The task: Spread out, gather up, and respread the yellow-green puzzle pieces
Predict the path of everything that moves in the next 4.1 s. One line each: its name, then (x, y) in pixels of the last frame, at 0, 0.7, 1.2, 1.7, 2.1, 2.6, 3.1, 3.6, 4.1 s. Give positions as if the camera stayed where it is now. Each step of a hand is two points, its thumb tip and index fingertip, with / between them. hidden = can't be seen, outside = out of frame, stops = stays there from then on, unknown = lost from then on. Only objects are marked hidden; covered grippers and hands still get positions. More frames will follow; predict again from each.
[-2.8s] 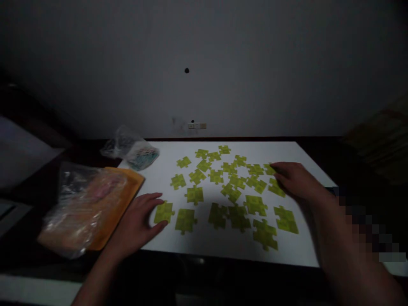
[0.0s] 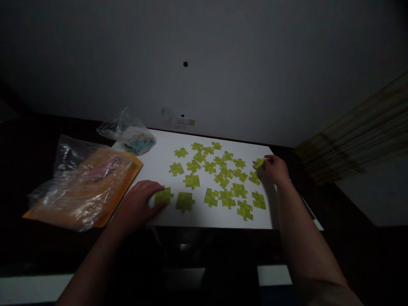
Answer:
right hand: (264, 160)/(263, 158) (238, 168)/(234, 165) (232, 179)/(229, 170) (237, 179)/(230, 170) (227, 186)/(221, 174) (226, 186)/(219, 175) (224, 188)/(218, 177) (245, 161)/(241, 162) (255, 207)/(252, 195)

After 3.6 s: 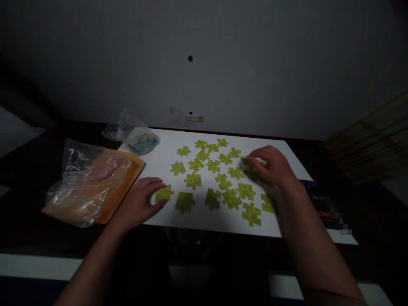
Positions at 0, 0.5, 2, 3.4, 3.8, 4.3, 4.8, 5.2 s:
yellow-green puzzle piece with blue picture side: (251, 214) (251, 214) (251, 214) (251, 214) (251, 214) (245, 217) (231, 158) (230, 156)
yellow-green puzzle piece with orange picture side: (214, 166) (214, 166) (214, 166) (214, 166) (214, 166) (215, 164) (219, 159) (215, 153)
left hand: (166, 198)/(165, 186) (164, 203)/(166, 193) (157, 194)/(160, 190) (192, 183)/(194, 174) (218, 174)/(215, 163) (215, 171)/(216, 160) (217, 166)/(220, 161) (219, 160)/(218, 157)
right hand: (250, 158)/(246, 160) (262, 211)/(258, 197) (244, 231)/(249, 223) (251, 236)/(246, 231) (245, 233)/(260, 215) (244, 224)/(250, 213) (229, 161)/(230, 158) (225, 158)/(228, 158)

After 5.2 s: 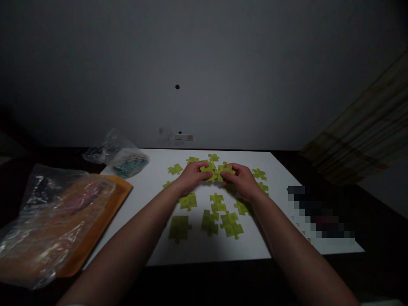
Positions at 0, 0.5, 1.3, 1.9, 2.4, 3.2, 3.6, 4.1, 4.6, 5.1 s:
left hand: (214, 175)/(212, 173) (213, 180)/(212, 176) (212, 179)/(206, 178) (216, 177)/(210, 172) (216, 180)/(206, 179) (215, 180)/(210, 182) (217, 180)/(212, 181) (214, 188)/(213, 183) (213, 182)/(213, 181) (214, 179)/(213, 181)
right hand: (220, 173)/(222, 173) (217, 176)/(220, 175) (217, 178)/(218, 176) (217, 177)/(220, 176) (216, 179)/(219, 178) stops

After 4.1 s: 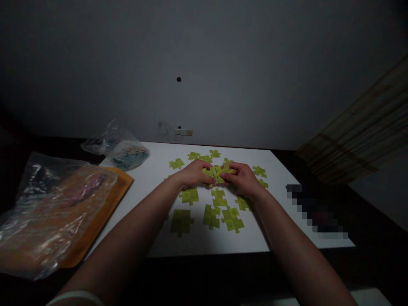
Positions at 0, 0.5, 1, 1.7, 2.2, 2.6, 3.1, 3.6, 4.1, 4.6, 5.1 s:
yellow-green puzzle piece with blue picture side: (225, 171) (225, 170) (224, 170) (218, 156) (224, 169) stops
yellow-green puzzle piece with orange picture side: (210, 172) (214, 170) (214, 170) (218, 172) (216, 159) (215, 160) (215, 160) (215, 160) (215, 156) (215, 160) (215, 161)
left hand: (216, 183)/(215, 178) (216, 177)/(216, 176) (217, 175)/(215, 176) (221, 167)/(214, 163) (222, 168)/(217, 161) (227, 170)/(221, 165) (227, 170)/(223, 165) (226, 169)/(222, 165) (220, 162)/(216, 162) (224, 166)/(218, 164) (224, 168)/(220, 166)
right hand: (219, 175)/(220, 172) (218, 175)/(220, 173) (219, 175)/(220, 171) (229, 158)/(225, 163) (225, 163)/(225, 163) (224, 162)/(224, 163) (225, 161)/(225, 163) (232, 156)/(227, 164) (223, 165)/(223, 161) (224, 164)/(224, 161) (222, 167)/(223, 162)

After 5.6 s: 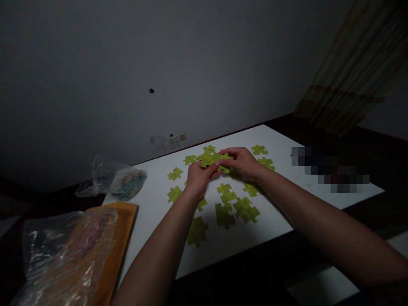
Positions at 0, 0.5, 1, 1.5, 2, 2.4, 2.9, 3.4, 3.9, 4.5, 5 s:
yellow-green puzzle piece with orange picture side: (208, 159) (208, 160) (208, 159) (208, 160) (208, 160) (209, 159) (208, 159) (209, 158) (209, 159) (208, 157) (207, 169)
left hand: (222, 162)/(217, 160) (221, 163)/(216, 161) (220, 162)/(215, 161) (216, 163)/(212, 161) (216, 163)/(214, 161) (216, 163)/(213, 160) (215, 163)/(213, 160) (213, 163)/(212, 161) (209, 161)/(209, 162) (216, 160)/(213, 159) (218, 167)/(211, 165)
right hand: (218, 162)/(217, 156) (218, 163)/(217, 157) (219, 160)/(218, 156) (222, 156)/(218, 156) (224, 153)/(219, 155) (224, 152)/(220, 154) (223, 156)/(219, 155) (223, 156)/(219, 154) (223, 155)/(219, 154) (219, 156)/(219, 157) (217, 165)/(222, 164)

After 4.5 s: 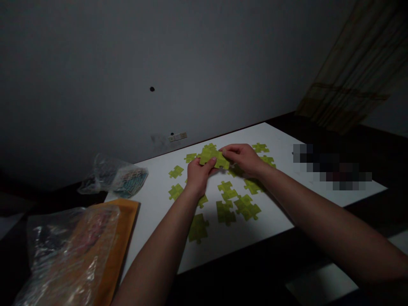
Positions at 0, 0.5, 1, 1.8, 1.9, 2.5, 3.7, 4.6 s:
yellow-green puzzle piece with blue picture side: (221, 160) (219, 158) (218, 155) (219, 151) (219, 152) (221, 157) (242, 150) (264, 203)
yellow-green puzzle piece with orange picture side: (208, 155) (207, 166) (205, 161) (208, 161) (208, 161) (211, 170) (215, 175) (212, 174)
left hand: (217, 158)/(213, 156) (219, 164)/(212, 162) (218, 163)/(206, 150) (217, 162)/(210, 154) (217, 163)/(211, 155) (211, 170)/(217, 169) (214, 179)/(223, 177) (206, 179)/(217, 176)
right hand: (220, 153)/(220, 155) (218, 162)/(223, 162) (220, 161)/(220, 164) (226, 158)/(222, 163) (226, 157)/(223, 163) (225, 152)/(222, 150) (252, 154)/(247, 155) (281, 230)/(265, 209)

